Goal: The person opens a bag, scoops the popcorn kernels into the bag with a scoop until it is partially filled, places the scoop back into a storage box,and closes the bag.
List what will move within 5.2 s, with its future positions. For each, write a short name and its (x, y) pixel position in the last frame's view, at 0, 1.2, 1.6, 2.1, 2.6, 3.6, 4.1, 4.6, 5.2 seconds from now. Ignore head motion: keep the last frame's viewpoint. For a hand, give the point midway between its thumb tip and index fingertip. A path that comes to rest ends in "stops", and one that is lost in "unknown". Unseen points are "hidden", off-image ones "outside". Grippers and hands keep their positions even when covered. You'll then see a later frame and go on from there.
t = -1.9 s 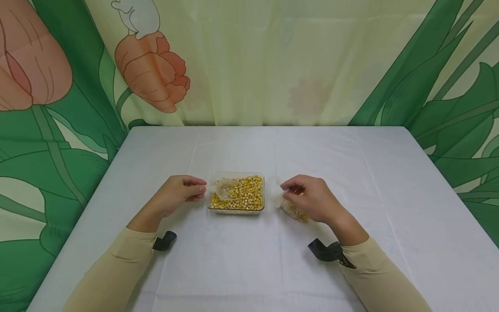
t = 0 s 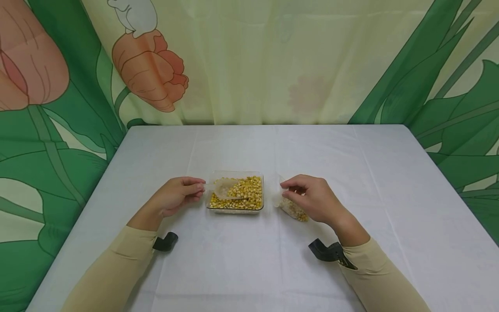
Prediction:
translucent plastic scoop: (226, 188) (233, 184) (246, 181) (254, 184) (258, 185) (262, 182) (260, 182) (251, 179) (217, 186)
left hand: (205, 186) (209, 183) (219, 179) (229, 178) (237, 177) (243, 172) (241, 172) (228, 170) (193, 166)

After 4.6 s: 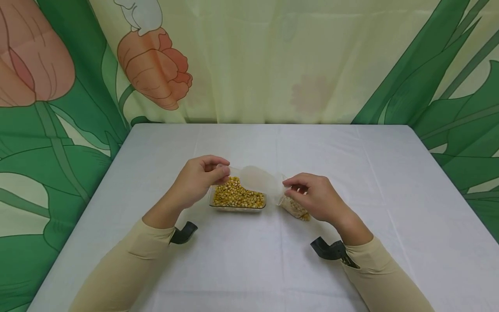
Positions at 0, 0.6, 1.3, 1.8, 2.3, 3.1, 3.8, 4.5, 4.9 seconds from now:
translucent plastic scoop: (253, 178) (220, 184) (221, 188) (222, 191) (227, 194) (228, 195) (228, 194) (230, 190) (230, 189)
left hand: (231, 168) (196, 163) (206, 171) (206, 180) (209, 188) stops

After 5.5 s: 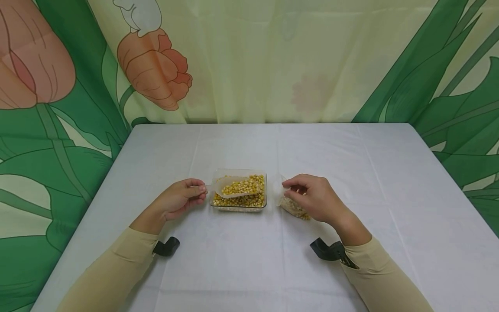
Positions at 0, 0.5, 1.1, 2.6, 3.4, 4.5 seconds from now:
translucent plastic scoop: (232, 186) (232, 186) (236, 185) (255, 186) (259, 183) (245, 179)
left hand: (207, 189) (206, 188) (210, 187) (230, 178) (238, 173) (217, 167)

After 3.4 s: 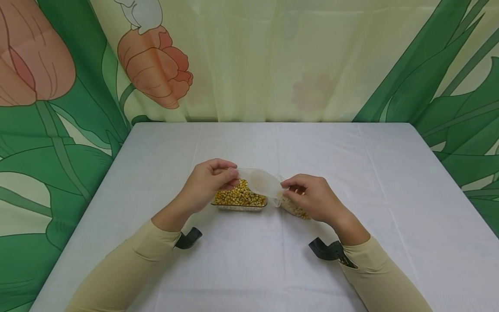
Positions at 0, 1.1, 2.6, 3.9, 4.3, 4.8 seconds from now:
translucent plastic scoop: (260, 182) (246, 178) (227, 184) (236, 187) stops
left hand: (239, 172) (218, 166) (209, 180) (217, 183) (213, 182) (210, 181)

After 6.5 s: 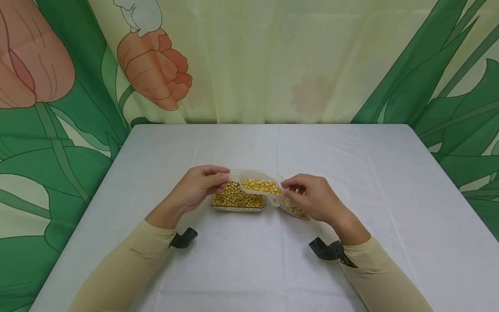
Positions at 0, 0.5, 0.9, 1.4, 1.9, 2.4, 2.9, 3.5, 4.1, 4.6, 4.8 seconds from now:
translucent plastic scoop: (254, 183) (259, 183) (261, 182) (261, 180) (257, 179) (242, 178) (220, 174) (220, 173) (229, 179) (235, 183) (238, 183)
left hand: (230, 176) (236, 175) (241, 175) (241, 172) (237, 170) (218, 166) (200, 161) (207, 162) (214, 172) (218, 179) (220, 181)

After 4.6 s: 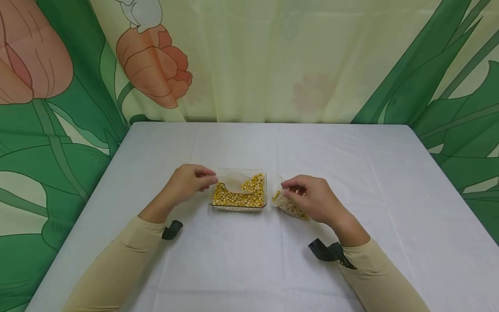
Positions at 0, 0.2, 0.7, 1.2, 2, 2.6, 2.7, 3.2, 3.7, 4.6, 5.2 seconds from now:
translucent plastic scoop: (235, 182) (237, 183) (238, 183) (239, 183) (237, 185) (236, 185) (236, 185) (235, 181) (250, 181) (253, 178) (234, 175)
left hand: (218, 179) (219, 180) (219, 178) (218, 178) (216, 181) (214, 182) (214, 182) (212, 179) (225, 175) (227, 170) (207, 170)

